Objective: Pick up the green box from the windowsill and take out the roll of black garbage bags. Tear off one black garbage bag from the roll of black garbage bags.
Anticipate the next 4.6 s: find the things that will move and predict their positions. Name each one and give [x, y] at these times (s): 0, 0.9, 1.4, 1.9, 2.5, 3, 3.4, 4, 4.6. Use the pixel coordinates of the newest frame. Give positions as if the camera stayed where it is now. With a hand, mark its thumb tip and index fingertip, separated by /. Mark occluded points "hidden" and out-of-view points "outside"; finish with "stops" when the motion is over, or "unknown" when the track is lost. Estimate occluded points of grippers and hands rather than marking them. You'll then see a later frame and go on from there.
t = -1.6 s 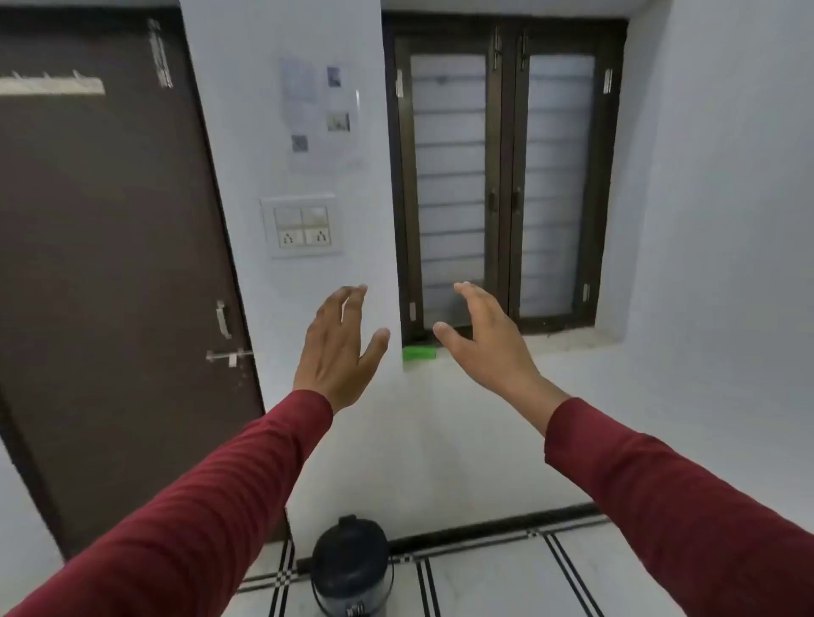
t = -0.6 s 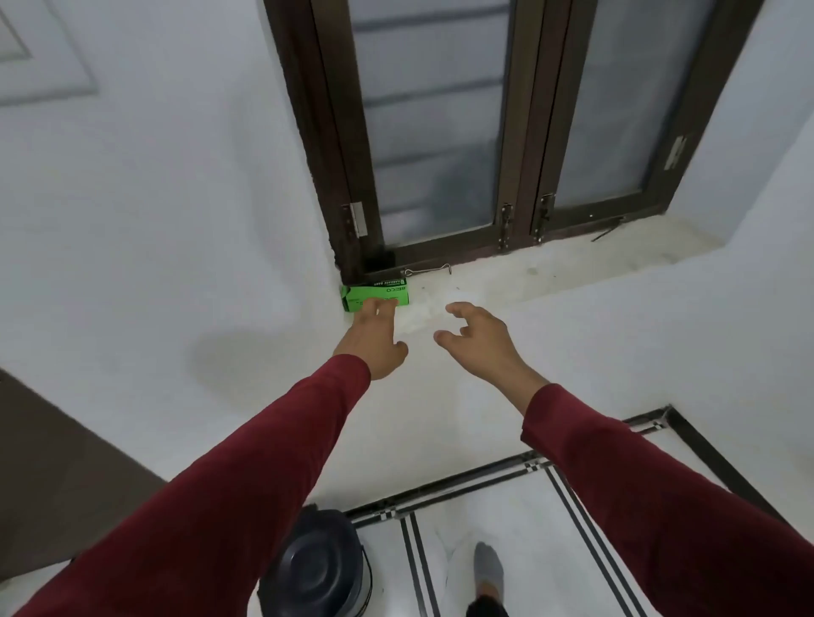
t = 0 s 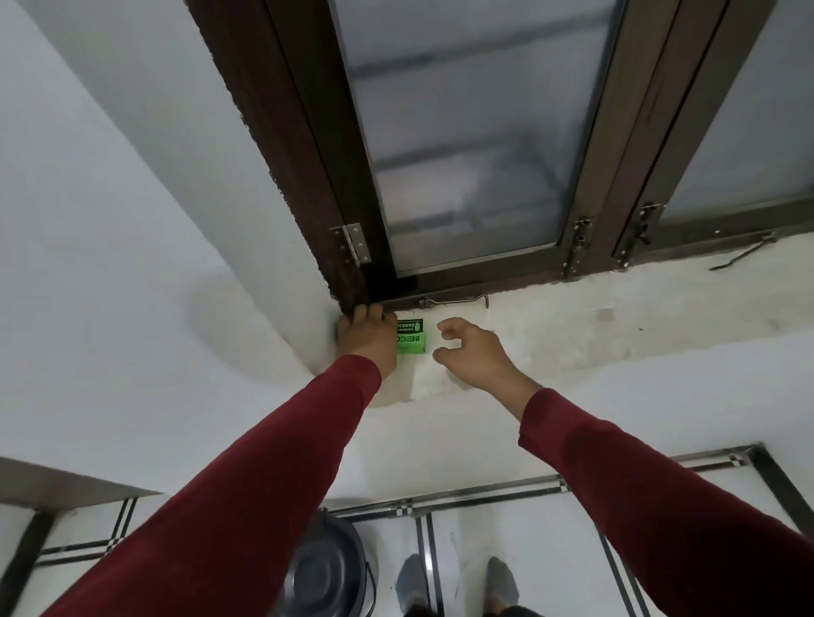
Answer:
green cardboard box: [397, 336] [454, 319] [444, 323] [441, 324] [438, 308] [467, 287] [507, 266] [443, 308] [385, 310]
roll of black garbage bags: hidden hidden hidden hidden [456, 286] [497, 290] [533, 293] [528, 304] [461, 314]
left hand: [382, 352]/[390, 318] [447, 321]/[449, 277] [458, 297]/[462, 283] [427, 286]/[439, 277] [461, 325]/[442, 270] [473, 316]/[475, 271] [491, 265]/[521, 251] [429, 322]/[446, 293] [456, 300]/[471, 306]
right hand: [440, 352]/[441, 324] [445, 337]/[461, 300] [438, 332]/[457, 285] [448, 326]/[444, 288] [471, 286]/[483, 303] [508, 299]/[500, 288] [539, 299]/[520, 289] [543, 288]/[534, 305] [477, 310]/[475, 318]

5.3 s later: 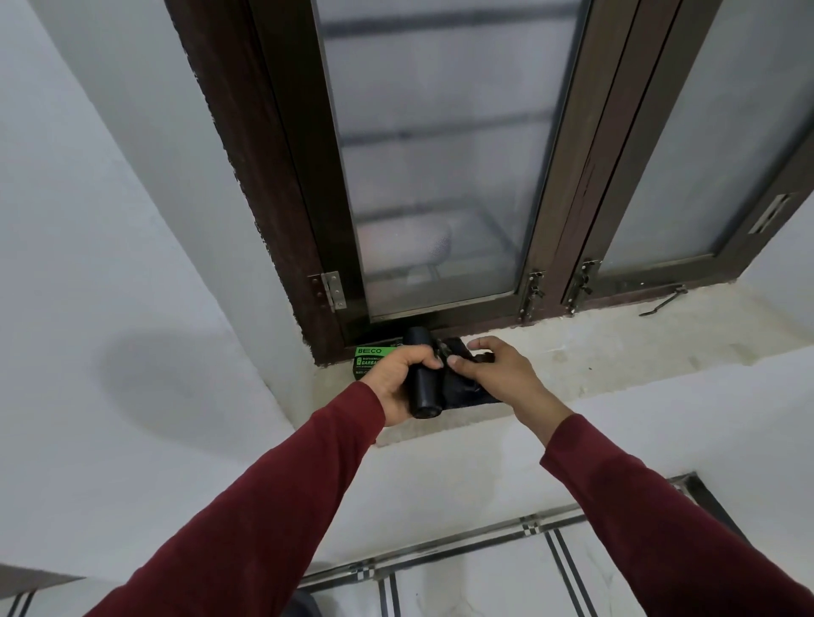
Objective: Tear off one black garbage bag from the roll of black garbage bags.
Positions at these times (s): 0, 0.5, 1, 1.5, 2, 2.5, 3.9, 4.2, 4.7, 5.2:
black garbage bag: [468, 379] [471, 373] [480, 373] [481, 370] [475, 364] [476, 369] [477, 378] [479, 385] [475, 390] [488, 376]
left hand: [437, 373]/[448, 363] [430, 364]/[446, 362] [439, 353]/[449, 355] [429, 364]/[451, 357] [444, 366]/[448, 355] [433, 364]/[448, 359] [424, 363]/[440, 353] [426, 360]/[444, 353] [453, 360]/[453, 365] [438, 337]/[427, 334]
right hand: [445, 358]/[464, 355] [502, 372]/[462, 360] [474, 356]/[478, 367] [484, 352]/[482, 361] [491, 351]/[476, 344] [458, 348]/[487, 352] [478, 365]/[473, 348] [477, 366]/[458, 364] [457, 358]/[473, 365] [503, 350]/[508, 350]

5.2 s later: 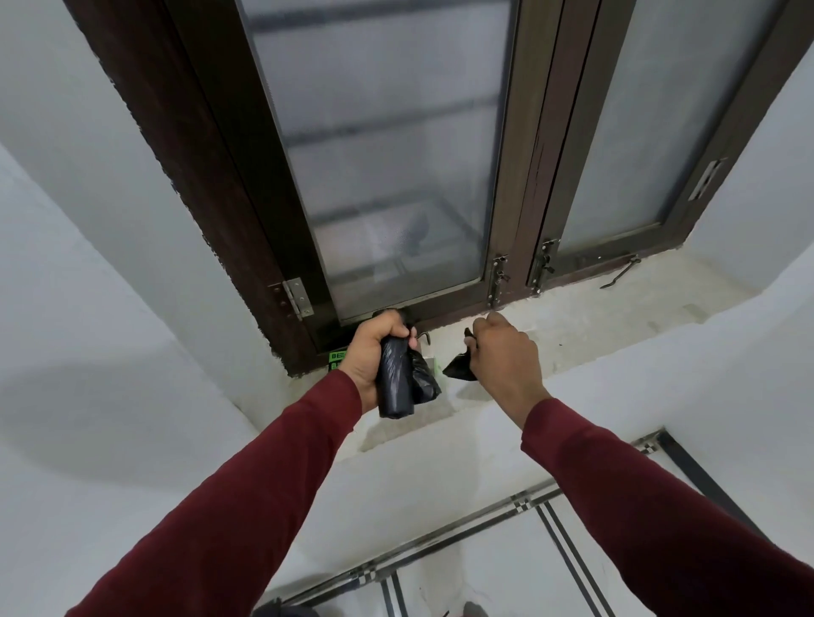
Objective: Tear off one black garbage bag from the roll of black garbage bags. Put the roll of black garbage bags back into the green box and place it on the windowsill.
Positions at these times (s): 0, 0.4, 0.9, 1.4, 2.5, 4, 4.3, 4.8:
green cardboard box: [340, 360] [340, 360] [340, 360] [340, 360] [340, 360] [340, 360] [340, 360] [366, 361]
roll of black garbage bags: [394, 369] [388, 361] [393, 364] [404, 365] [420, 356] [425, 325] [423, 317] [464, 326]
black garbage bag: [464, 365] [507, 389] [494, 365] [484, 340] [507, 345] [483, 364] stops
left hand: [409, 333]/[398, 332] [401, 327]/[397, 331] [407, 334]/[409, 336] [415, 334]/[411, 325] [409, 328]/[400, 324] [405, 312]/[396, 308] [411, 298]/[407, 298] [421, 353]/[416, 353]
right hand: [476, 338]/[481, 337] [446, 340]/[441, 379] [494, 340]/[495, 358] [498, 333]/[476, 314] [524, 338]/[506, 334] [451, 315]/[446, 313] [409, 336]/[404, 301] [446, 311]/[451, 317]

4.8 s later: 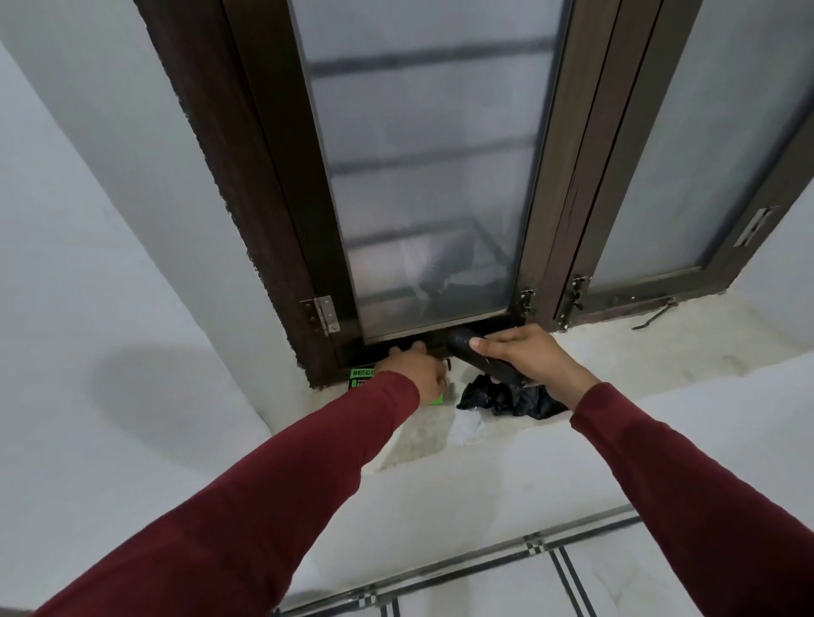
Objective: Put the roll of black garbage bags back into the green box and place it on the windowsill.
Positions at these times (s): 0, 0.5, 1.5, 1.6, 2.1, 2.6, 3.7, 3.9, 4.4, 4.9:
green cardboard box: [387, 382] [403, 379] [386, 375] [387, 371] [386, 370] [384, 382] [381, 383] [382, 390] [367, 407] [333, 417]
roll of black garbage bags: [486, 357] [468, 342] [399, 351] [395, 346] hidden hidden hidden hidden hidden hidden
left hand: [441, 379]/[437, 378] [428, 363]/[423, 353] [413, 380]/[389, 330] [412, 382]/[388, 332] [389, 359]/[387, 353] [399, 377]/[371, 356] [380, 351]/[360, 352] [357, 343]/[342, 355] [326, 398]/[326, 390] [409, 392]/[408, 376]
right hand: [469, 340]/[474, 346] [450, 331]/[454, 323] [392, 335]/[381, 326] [402, 327]/[389, 326] [409, 328]/[408, 322] [371, 360]/[373, 346] [393, 344]/[392, 332] [383, 377]/[395, 370] [369, 395]/[389, 385] [449, 388]/[432, 362]

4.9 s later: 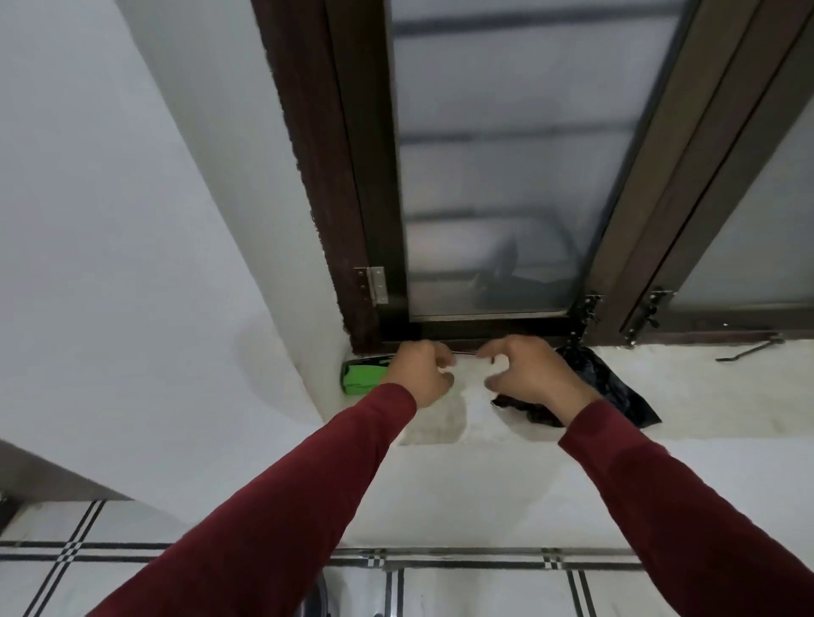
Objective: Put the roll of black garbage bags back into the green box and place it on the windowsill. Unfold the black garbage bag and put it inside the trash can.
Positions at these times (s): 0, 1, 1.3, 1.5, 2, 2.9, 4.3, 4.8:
black garbage bag: [595, 388] [499, 454] [439, 526] [365, 596] outside hidden outside outside
left hand: [449, 377]/[451, 362] [500, 301]/[502, 308] [468, 469]/[478, 453] [397, 445]/[409, 444] outside outside outside unknown
right hand: [491, 382]/[478, 352] [530, 417]/[511, 398] [511, 439]/[511, 425] [357, 607]/[376, 569] outside outside outside outside

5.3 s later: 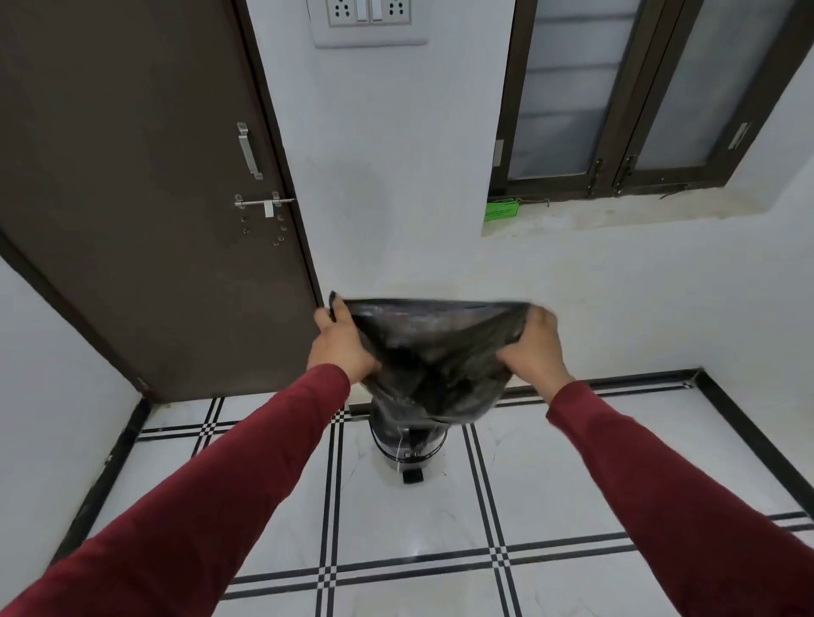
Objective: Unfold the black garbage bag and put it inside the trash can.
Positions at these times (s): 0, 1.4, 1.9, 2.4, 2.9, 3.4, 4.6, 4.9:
black garbage bag: [434, 359] [417, 347] [423, 452] [424, 405] [397, 396] [382, 390] [393, 376] [395, 361]
left hand: [377, 366]/[335, 296] [334, 412]/[333, 351] [357, 411]/[329, 343] [360, 418]/[327, 343] [340, 406]/[329, 342] [347, 396]/[329, 346] [349, 381]/[342, 332] [355, 383]/[346, 336]
right hand: [505, 353]/[518, 325] [505, 409]/[486, 374] [483, 382]/[494, 370] [480, 395]/[496, 354] [450, 369]/[453, 371] [429, 365]/[431, 365] [438, 356]/[442, 347] [435, 362]/[443, 330]

